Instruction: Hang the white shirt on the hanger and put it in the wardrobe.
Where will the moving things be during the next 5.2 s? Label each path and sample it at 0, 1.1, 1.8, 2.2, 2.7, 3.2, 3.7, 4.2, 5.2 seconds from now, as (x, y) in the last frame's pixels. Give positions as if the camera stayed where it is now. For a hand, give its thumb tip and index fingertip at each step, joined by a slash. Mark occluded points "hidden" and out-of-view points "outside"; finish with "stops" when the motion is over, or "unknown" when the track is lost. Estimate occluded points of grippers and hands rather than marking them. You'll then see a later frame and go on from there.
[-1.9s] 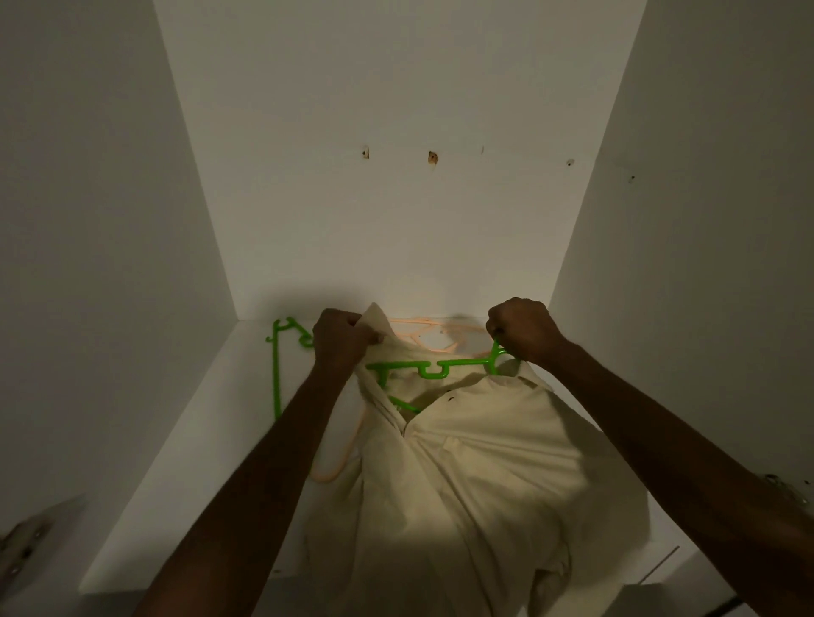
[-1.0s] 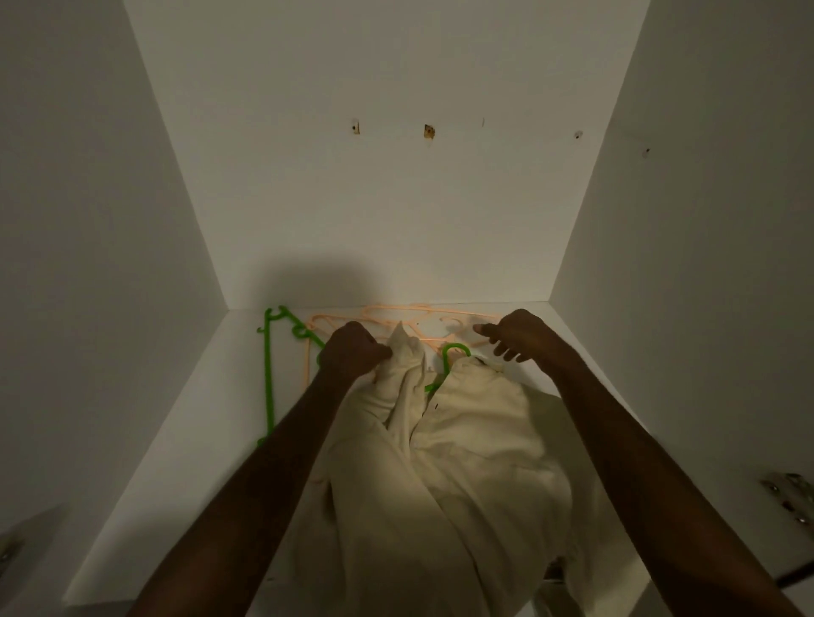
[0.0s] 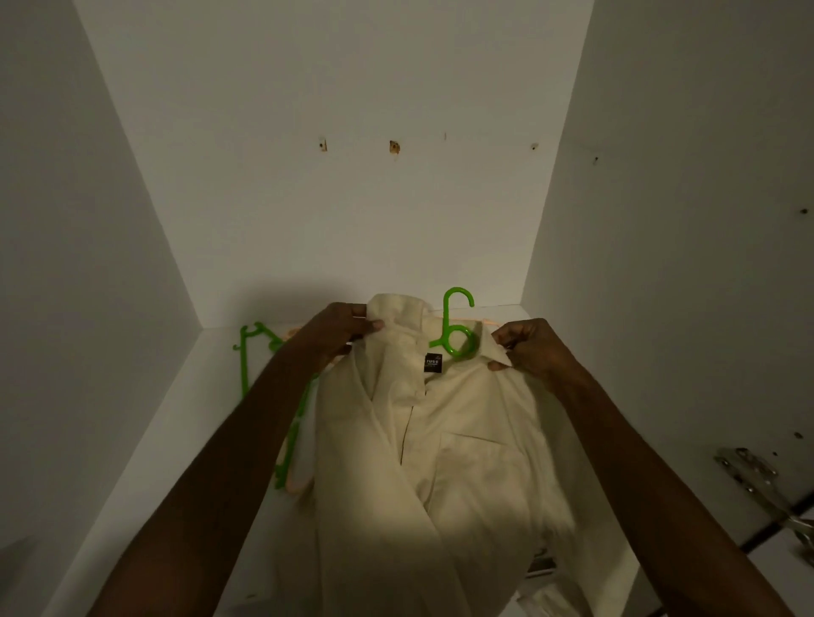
cream-white button-up shirt: (432, 464) (420, 513) (424, 509) (426, 506) (427, 499) (429, 501) stops
green plastic hanger: (453, 338) (426, 365) stops
left hand: (383, 329)/(386, 323) (384, 470)/(384, 449) (411, 418)/(399, 412) (407, 413)/(399, 403) (419, 405)/(417, 399) (419, 411)/(420, 404) (420, 413)/(422, 404) (420, 416)/(418, 410) (412, 406)/(403, 392)
right hand: (497, 376)/(489, 351) (395, 461)/(416, 456) (420, 417)/(430, 425) (432, 412)/(440, 416) (428, 405)/(436, 414) (428, 417)/(435, 411) (435, 423)/(434, 408) (422, 421)/(430, 411) (441, 411)/(446, 405)

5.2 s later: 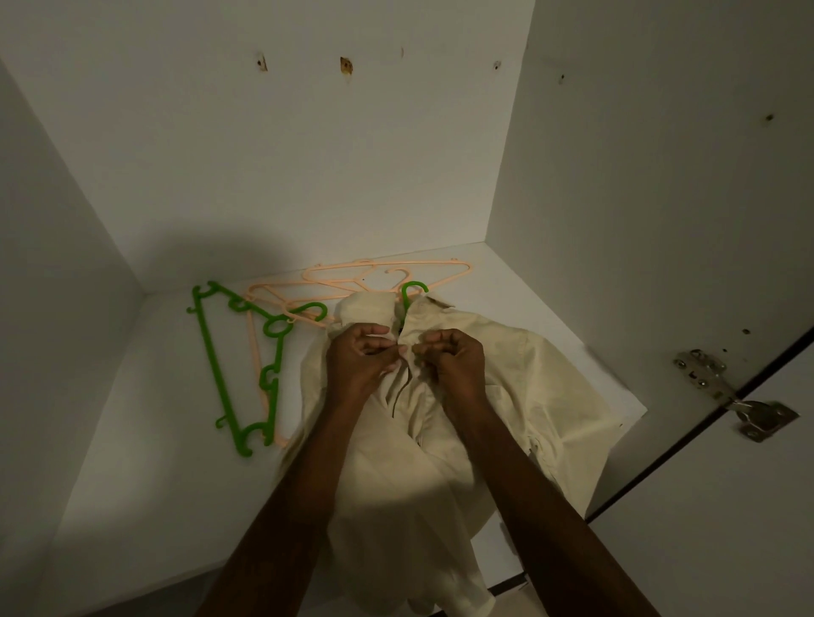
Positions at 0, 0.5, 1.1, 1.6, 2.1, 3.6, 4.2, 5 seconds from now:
left hand: (394, 348)/(383, 336) (398, 322)/(396, 321) (402, 327)/(396, 329) (403, 318)/(400, 309) (411, 318)/(414, 310) (409, 333)/(404, 315) (379, 302)/(373, 283) (360, 320)/(341, 315)
right hand: (423, 350)/(428, 343) (416, 313)/(418, 331) (417, 339)/(417, 339) (423, 323)/(420, 324) (418, 325)/(423, 330) (419, 336)/(415, 337) (444, 355)/(441, 354) (431, 305)/(444, 304)

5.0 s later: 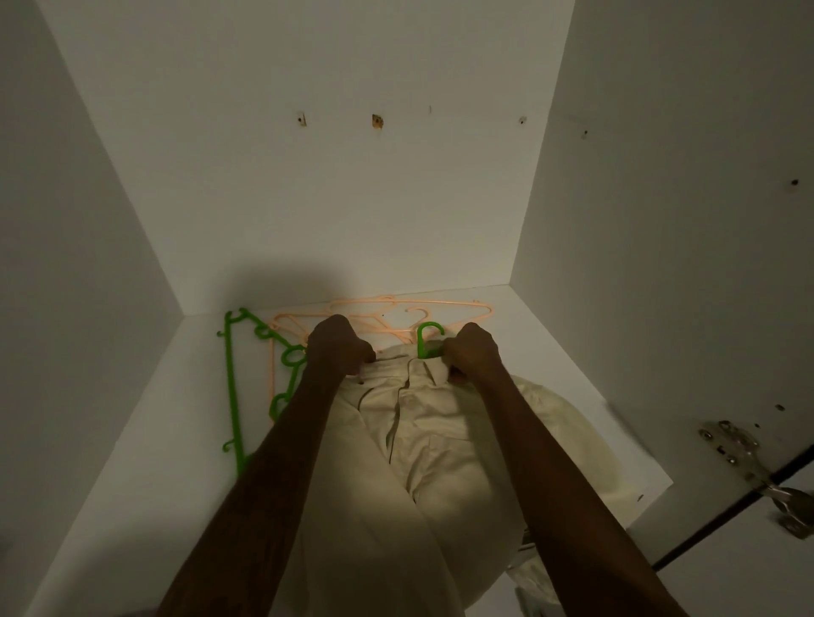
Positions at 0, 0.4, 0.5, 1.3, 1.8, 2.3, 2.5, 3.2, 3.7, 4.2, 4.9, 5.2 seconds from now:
cream-white button-up shirt: (420, 477) (424, 494) (422, 494) (414, 501) (410, 505) (433, 483) (438, 479) (473, 386) (520, 261) (538, 233) (470, 247) (486, 227)
green plastic hanger: (425, 346) (432, 367) (436, 361) (445, 354) (443, 352) (492, 315) (501, 299) (563, 44) outside outside outside outside
left hand: (371, 358)/(352, 351) (357, 353)/(358, 353) (358, 346)/(360, 345) (365, 316)/(368, 336) (340, 313)/(344, 308) (375, 390)/(355, 340) (360, 343)/(335, 332) (367, 215)/(362, 153) outside/(383, 13) (398, 46)/(334, 49) outside outside
right hand: (442, 347)/(456, 347) (465, 365)/(462, 360) (469, 363)/(467, 355) (465, 346)/(466, 349) (466, 332)/(473, 338) (513, 289)/(521, 306) (511, 272)/(545, 304) (552, 23)/(615, 89) outside/(774, 6) outside outside outside

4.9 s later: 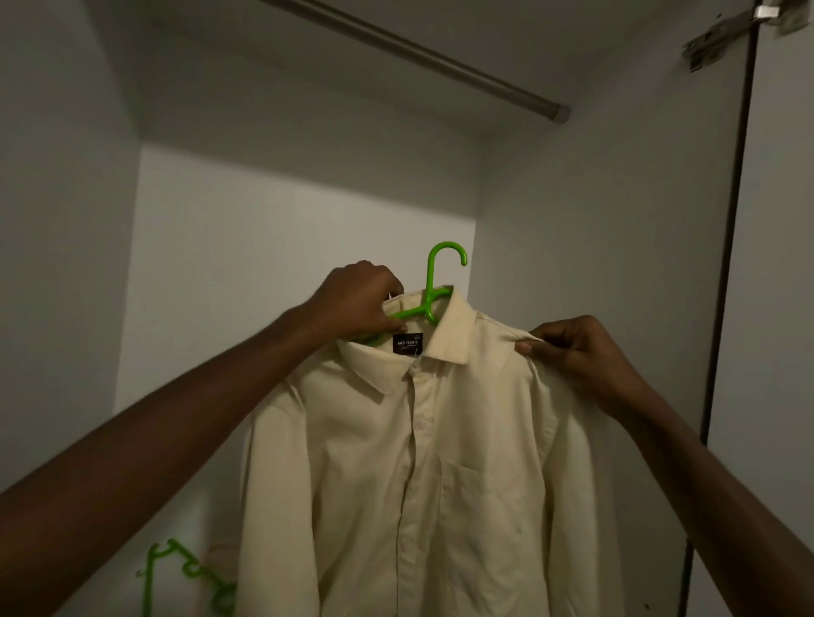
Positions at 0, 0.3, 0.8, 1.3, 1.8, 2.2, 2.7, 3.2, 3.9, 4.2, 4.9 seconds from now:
cream-white button-up shirt: (420, 477) (422, 468) (425, 473) (415, 481) (406, 474) (426, 429) (460, 360) (486, 298) (503, 282) (521, 292) (509, 320)
green plastic hanger: (429, 305) (441, 293) (444, 297) (420, 307) (414, 294) (442, 245) (458, 190) (479, 145) (505, 119) (512, 126) (513, 133)
left hand: (403, 327)/(393, 303) (414, 301)/(404, 286) (438, 302)/(424, 294) (405, 309)/(396, 298) (400, 297)/(390, 287) (425, 253)/(416, 240) (420, 263)/(404, 244) (439, 284)/(418, 235) (548, 223)/(512, 197) (570, 241)/(537, 199) (476, 278)/(452, 245)
right hand: (522, 343)/(517, 353) (547, 365)/(538, 358) (558, 364)/(554, 353) (559, 374)/(553, 368) (560, 360)/(568, 351) (540, 295)/(537, 313) (549, 206)/(556, 229) (552, 149)/(565, 166) (584, 132)/(590, 153) (586, 130)/(598, 151) (559, 212)/(592, 165)

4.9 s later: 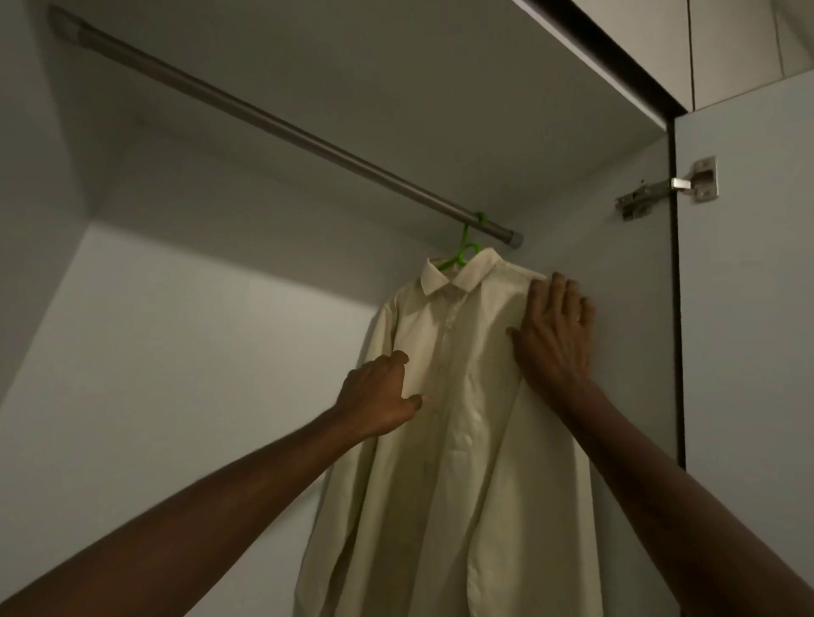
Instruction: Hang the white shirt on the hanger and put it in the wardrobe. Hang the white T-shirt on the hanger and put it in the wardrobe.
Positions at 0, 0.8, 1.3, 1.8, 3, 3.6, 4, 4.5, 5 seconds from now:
left hand: (425, 397)/(403, 358) (373, 585)/(353, 518) outside unknown
right hand: (513, 334)/(543, 292) (498, 581)/(533, 509) outside unknown

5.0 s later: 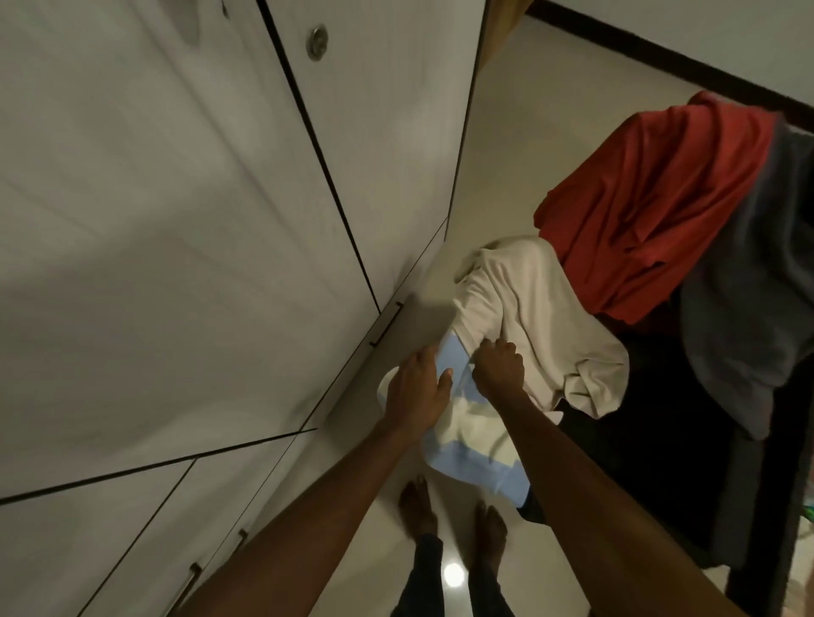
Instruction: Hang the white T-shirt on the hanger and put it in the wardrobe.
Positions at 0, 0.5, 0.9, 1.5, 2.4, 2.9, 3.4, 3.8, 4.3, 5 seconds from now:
off-white T-shirt: (534, 324) (518, 338) (583, 352) outside hidden hidden hidden hidden hidden hidden
left hand: (448, 371)/(432, 349) (489, 357)/(470, 335) (547, 351)/(519, 352) outside unknown
right hand: (489, 366)/(487, 363) (571, 333)/(558, 333) (729, 297)/(711, 303) outside unknown

